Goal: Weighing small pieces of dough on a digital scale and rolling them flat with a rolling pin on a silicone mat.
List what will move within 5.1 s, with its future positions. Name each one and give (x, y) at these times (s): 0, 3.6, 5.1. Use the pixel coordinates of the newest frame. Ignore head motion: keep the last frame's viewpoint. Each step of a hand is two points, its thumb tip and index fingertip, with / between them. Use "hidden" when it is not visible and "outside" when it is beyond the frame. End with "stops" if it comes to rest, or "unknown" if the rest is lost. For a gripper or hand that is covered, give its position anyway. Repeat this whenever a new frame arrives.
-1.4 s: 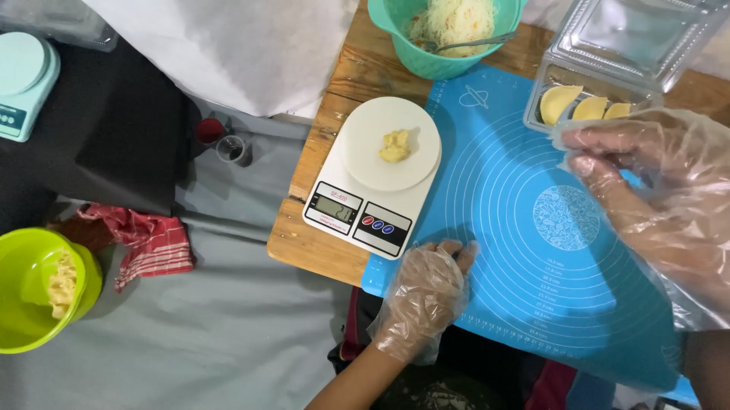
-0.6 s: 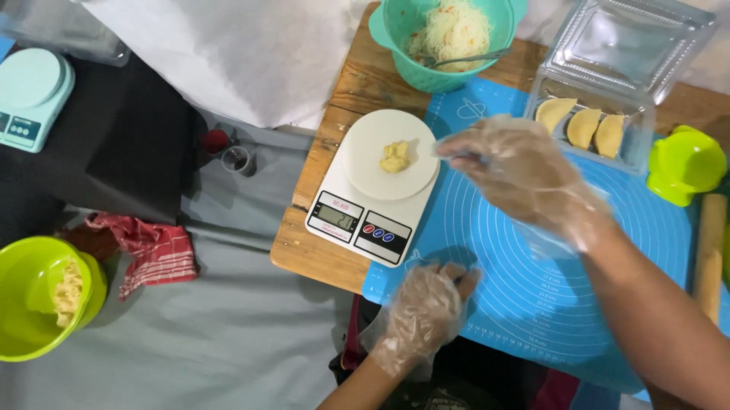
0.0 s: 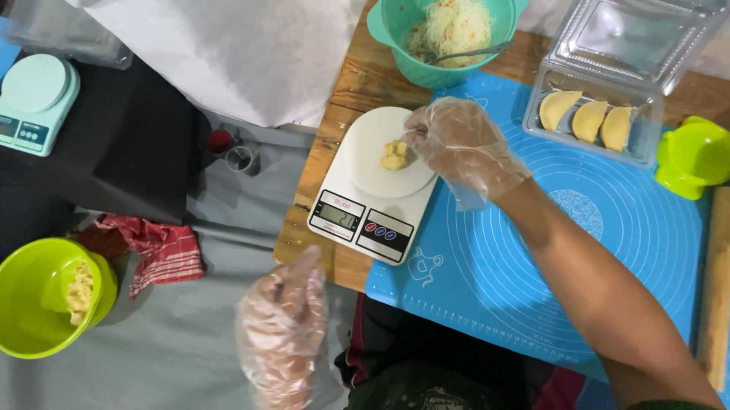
left hand: (311, 257)/(316, 259) (498, 308)/(521, 269) (470, 285)/(490, 264)

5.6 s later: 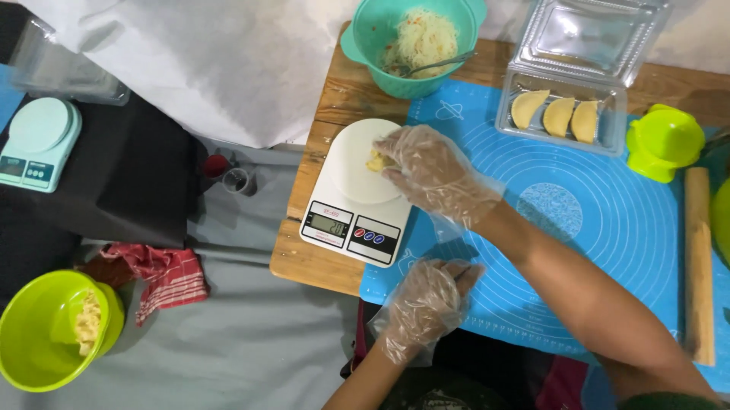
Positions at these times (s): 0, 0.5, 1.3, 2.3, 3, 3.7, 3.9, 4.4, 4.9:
small piece of yellow dough: (379, 161) (379, 163) (528, 195) (525, 234) (532, 231) (549, 235) (540, 231) (537, 235) (541, 226)
left hand: (469, 289)/(480, 265) (465, 284)/(474, 266) (372, 258)/(354, 230) (537, 257)/(523, 197) (516, 244)/(517, 232) (557, 239)/(571, 216) (539, 233)/(548, 213) (537, 241)/(548, 216) (540, 232)/(539, 217)
right hand: (389, 170)/(378, 144) (379, 165)/(380, 154) (519, 203)/(515, 190) (534, 247)/(530, 222) (548, 239)/(550, 225) (562, 239)/(565, 224) (561, 232)/(563, 218) (557, 223)/(556, 215) (552, 229)/(557, 208)

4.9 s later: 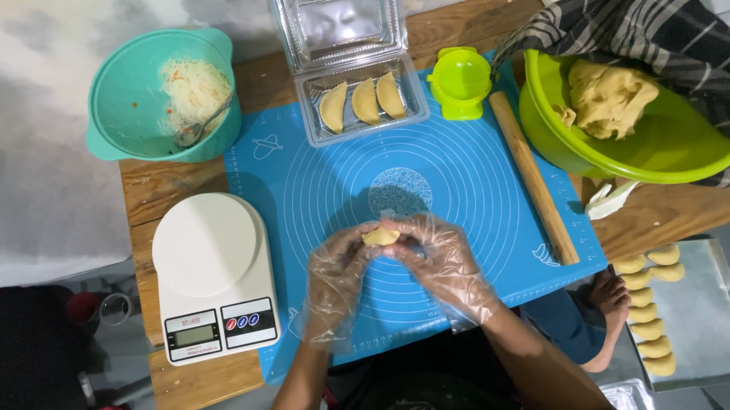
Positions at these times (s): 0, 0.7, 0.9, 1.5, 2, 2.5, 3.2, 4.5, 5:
small piece of yellow dough: (381, 237) (384, 247) (381, 242) (383, 235) (379, 234) (389, 231) (391, 237) (402, 234) (396, 228)
left hand: (381, 246)/(376, 228) (385, 258)/(374, 231) (377, 249)/(369, 227) (381, 253)/(375, 223) (368, 242)/(371, 225) (385, 248)/(383, 226) (390, 257)/(381, 221) (411, 245)/(408, 212) (404, 244)/(396, 213)
right hand: (382, 244)/(378, 219) (389, 230)/(384, 227) (391, 242)/(377, 233) (389, 235)/(383, 225) (396, 229)/(398, 220) (392, 244)/(390, 222) (403, 234)/(401, 228) (411, 218)/(403, 213) (407, 214)/(394, 208)

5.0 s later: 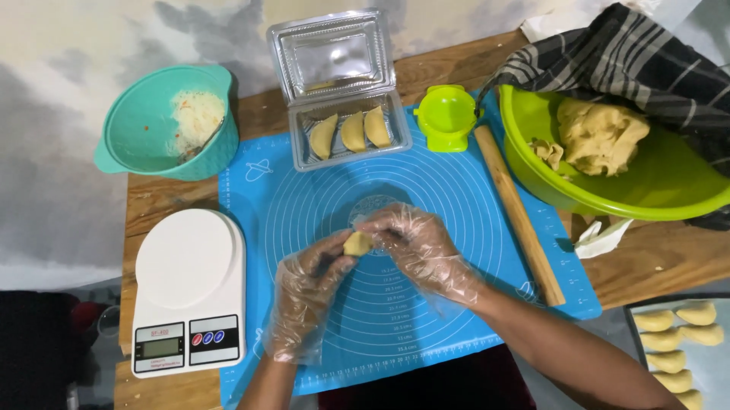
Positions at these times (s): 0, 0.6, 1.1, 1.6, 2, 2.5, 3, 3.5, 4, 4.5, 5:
small piece of yellow dough: (357, 244) (368, 226) (385, 204) (379, 200) (378, 203) (385, 211) (382, 210) (383, 209) (385, 211) (383, 207) (392, 213)
left hand: (362, 260)/(356, 229) (364, 240)/(370, 200) (378, 213)/(381, 178) (375, 213)/(366, 179) (376, 215)/(371, 191) (377, 216)/(382, 196) (379, 216)/(380, 204) (382, 219)/(377, 194) (385, 219)/(384, 207) (375, 220)/(375, 197) (381, 220)/(382, 214)
right hand: (371, 232)/(357, 225) (387, 219)/(376, 206) (397, 216)/(381, 186) (389, 209)/(381, 185) (398, 204)/(384, 187) (397, 199)/(389, 195) (399, 213)/(384, 197) (400, 210)/(391, 198) (395, 208)/(386, 202) (405, 216)/(396, 208) (390, 221)/(378, 196)

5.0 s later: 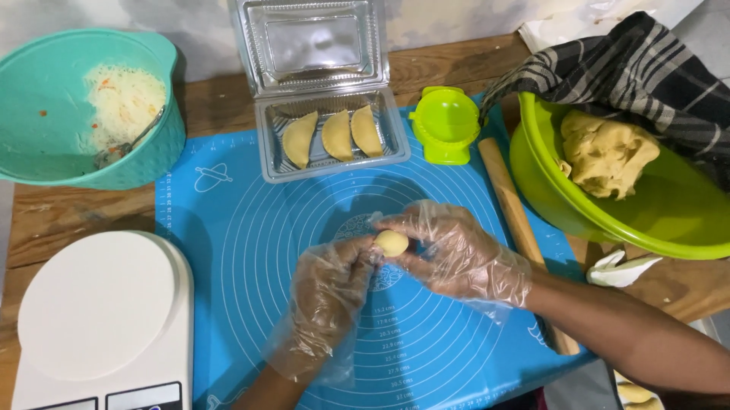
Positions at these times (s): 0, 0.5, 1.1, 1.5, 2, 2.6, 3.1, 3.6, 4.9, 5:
left hand: (373, 249)/(373, 240) (380, 247)/(374, 237) (377, 248)/(383, 237) (373, 259)/(385, 239) (402, 262)/(387, 219) (368, 246)/(375, 211) (401, 266)/(400, 221) (384, 258)/(385, 220) (380, 247)/(380, 238) (380, 247)/(381, 237)
right hand: (392, 255)/(377, 224) (401, 241)/(382, 221) (396, 248)/(390, 222) (403, 248)/(416, 238) (397, 258)/(408, 257) (401, 252)/(410, 241) (400, 245)/(390, 220) (398, 252)/(396, 229) (415, 235)/(407, 238) (419, 234)/(412, 237)

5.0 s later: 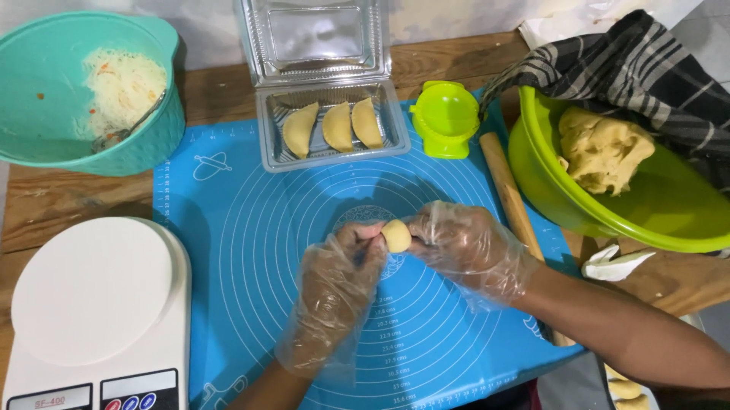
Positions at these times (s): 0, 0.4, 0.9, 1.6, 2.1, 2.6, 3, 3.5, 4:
left hand: (382, 235)/(383, 226) (386, 234)/(377, 204) (388, 234)/(373, 198) (383, 238)/(371, 214) (406, 252)/(380, 210) (382, 244)/(360, 199) (388, 240)/(354, 189) (399, 245)/(366, 195) (381, 233)/(348, 185)
right hand: (421, 223)/(413, 226) (403, 241)/(399, 226) (398, 242)/(394, 207) (412, 217)/(401, 225) (405, 232)/(399, 218) (406, 209)/(398, 220) (409, 215)/(401, 210) (407, 217)/(403, 226) (398, 223)/(388, 208)

